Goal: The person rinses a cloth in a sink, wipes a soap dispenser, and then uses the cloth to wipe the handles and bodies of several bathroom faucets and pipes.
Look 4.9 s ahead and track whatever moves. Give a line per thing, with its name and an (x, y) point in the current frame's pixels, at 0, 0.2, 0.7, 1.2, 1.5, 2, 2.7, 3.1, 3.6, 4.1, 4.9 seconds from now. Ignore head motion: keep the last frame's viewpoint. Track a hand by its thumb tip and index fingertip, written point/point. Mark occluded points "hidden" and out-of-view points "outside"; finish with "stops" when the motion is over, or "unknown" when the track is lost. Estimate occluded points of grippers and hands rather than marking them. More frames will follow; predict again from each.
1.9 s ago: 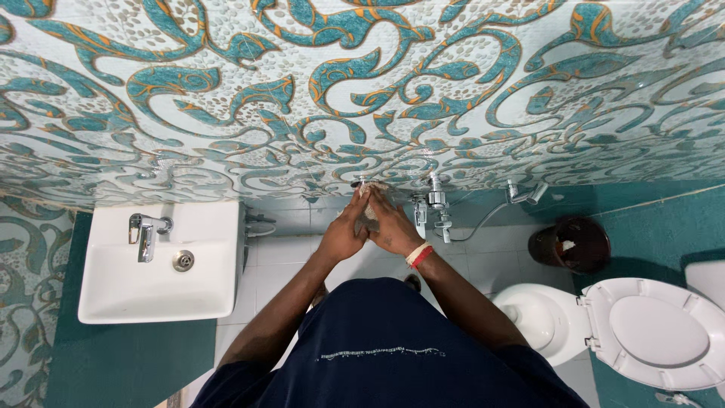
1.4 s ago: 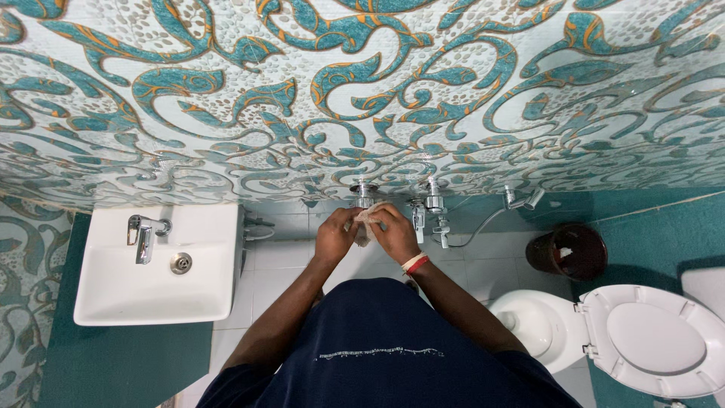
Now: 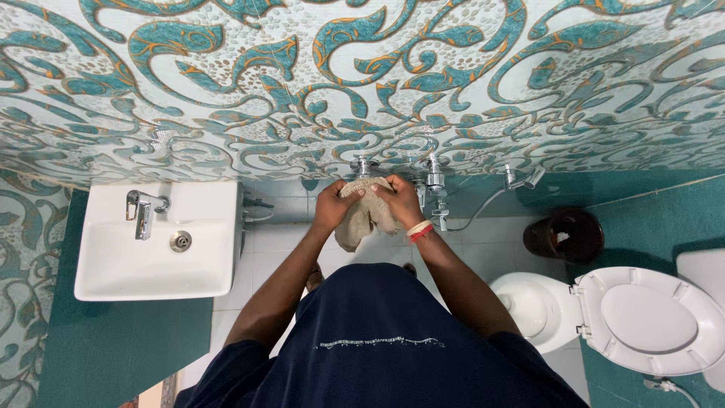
beige cleaning cloth: (364, 211) (367, 201) (359, 200) (361, 193) (362, 191) (365, 188) (364, 195) (363, 195) (361, 198) stops
left hand: (364, 195)/(356, 196) (361, 187)/(353, 189) (355, 177)/(344, 179) (354, 181)/(355, 173) (357, 193)/(354, 171) (359, 200)/(356, 170) (362, 201)/(359, 166) (361, 204)/(360, 164) (358, 201)/(348, 166) (358, 198)/(347, 164) (359, 193)/(356, 157)
right hand: (374, 186)/(379, 189) (371, 182)/(375, 183) (375, 178)/(385, 168) (368, 203)/(372, 174) (368, 205)/(370, 173) (367, 215)/(373, 175) (363, 215)/(372, 173) (362, 213)/(373, 170) (359, 219)/(375, 173) (360, 223)/(379, 178) (363, 209)/(376, 165)

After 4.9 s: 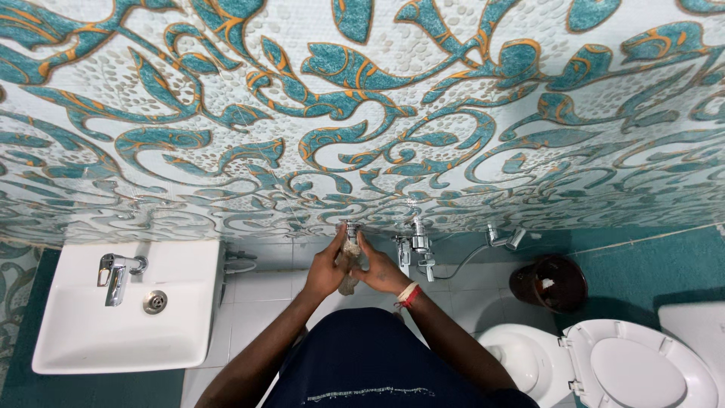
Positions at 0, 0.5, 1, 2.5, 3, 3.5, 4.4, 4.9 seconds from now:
left hand: (345, 257)/(342, 223) (343, 261)/(342, 225) (348, 257)/(347, 228) (355, 294)/(358, 280) (342, 237)/(331, 225) (342, 235)/(332, 232) stops
right hand: (349, 273)/(362, 228) (349, 277)/(363, 230) (349, 276)/(361, 230) (356, 266)/(354, 253) (356, 230)/(368, 232) (357, 233)/(366, 235) stops

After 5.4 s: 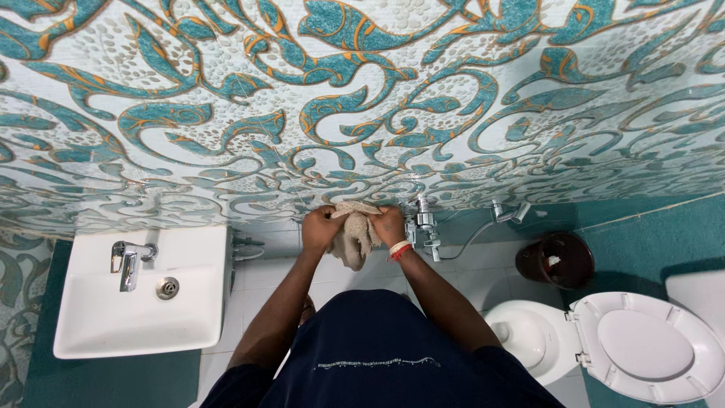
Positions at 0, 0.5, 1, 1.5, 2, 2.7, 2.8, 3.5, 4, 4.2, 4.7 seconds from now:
left hand: (348, 212)/(339, 213) (350, 213)/(339, 212) (348, 215)/(339, 217) (347, 215)/(339, 218) (345, 217)/(341, 221) (342, 217)/(341, 218) (342, 218)/(340, 220) (339, 219)/(335, 223) (336, 219)/(330, 225) (341, 226)/(336, 225) (345, 221)/(337, 228)
right hand: (365, 212)/(369, 213) (366, 215)/(368, 215) (367, 216)/(368, 215) (367, 215)/(368, 215) (366, 217)/(360, 218) (366, 217)/(361, 220) (367, 216)/(363, 217) (368, 216)/(370, 220) (370, 218)/(376, 226) (381, 220)/(385, 228) (370, 220)/(378, 217)

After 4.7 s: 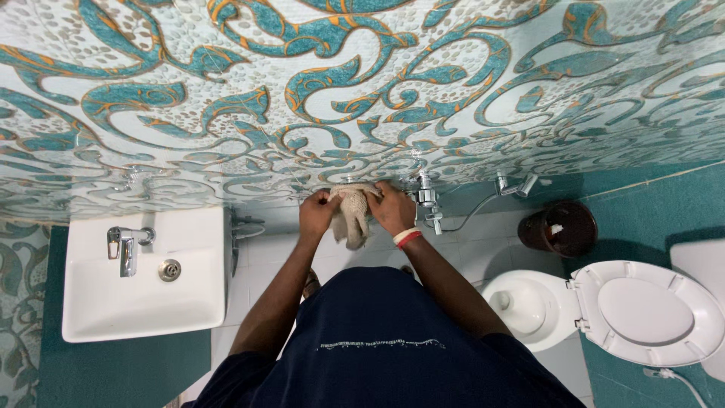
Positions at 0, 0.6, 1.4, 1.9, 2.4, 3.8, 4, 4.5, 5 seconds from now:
beige cleaning cloth: (352, 213) (351, 213) (352, 209) (346, 198) stops
left hand: (342, 196)/(334, 203) (344, 201)/(338, 199) (355, 222)/(348, 185) (355, 227)/(356, 191) (357, 227)/(362, 193) (357, 228)/(358, 185) (357, 229)/(357, 188) stops
right hand: (368, 195)/(377, 191) (358, 218)/(359, 188) (357, 228)/(358, 189) (354, 232)/(353, 194) (359, 235)/(354, 195) (357, 231)/(349, 195) (356, 235)/(350, 198) (350, 241)/(350, 196) (349, 248)/(352, 196)

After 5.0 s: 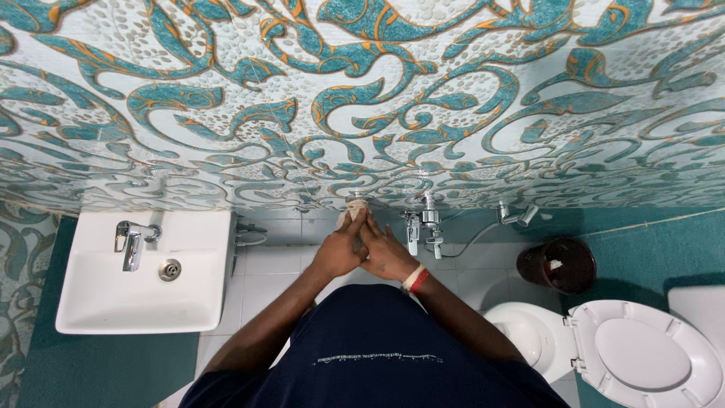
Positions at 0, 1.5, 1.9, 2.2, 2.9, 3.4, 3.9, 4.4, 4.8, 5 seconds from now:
beige cleaning cloth: (355, 212) (356, 217) (358, 227) (357, 231) (359, 246) (364, 274) (364, 270) (358, 245) hidden hidden
left hand: (363, 251)/(360, 205) (365, 242)/(357, 205) (353, 227)/(347, 205) (356, 225)/(356, 206) (358, 247)/(356, 231) (364, 280)/(361, 275) (352, 269)/(351, 259) (353, 240)/(347, 230) (357, 239)/(354, 224) (360, 243)/(360, 221)
right hand: (354, 264)/(359, 214) (354, 256)/(362, 207) (363, 246)/(374, 207) (363, 241)/(372, 207) (368, 249)/(369, 229) (368, 284)/(365, 270) (383, 258)/(386, 254) (359, 266)/(367, 231) (365, 263)/(361, 232) (364, 254)/(363, 228)

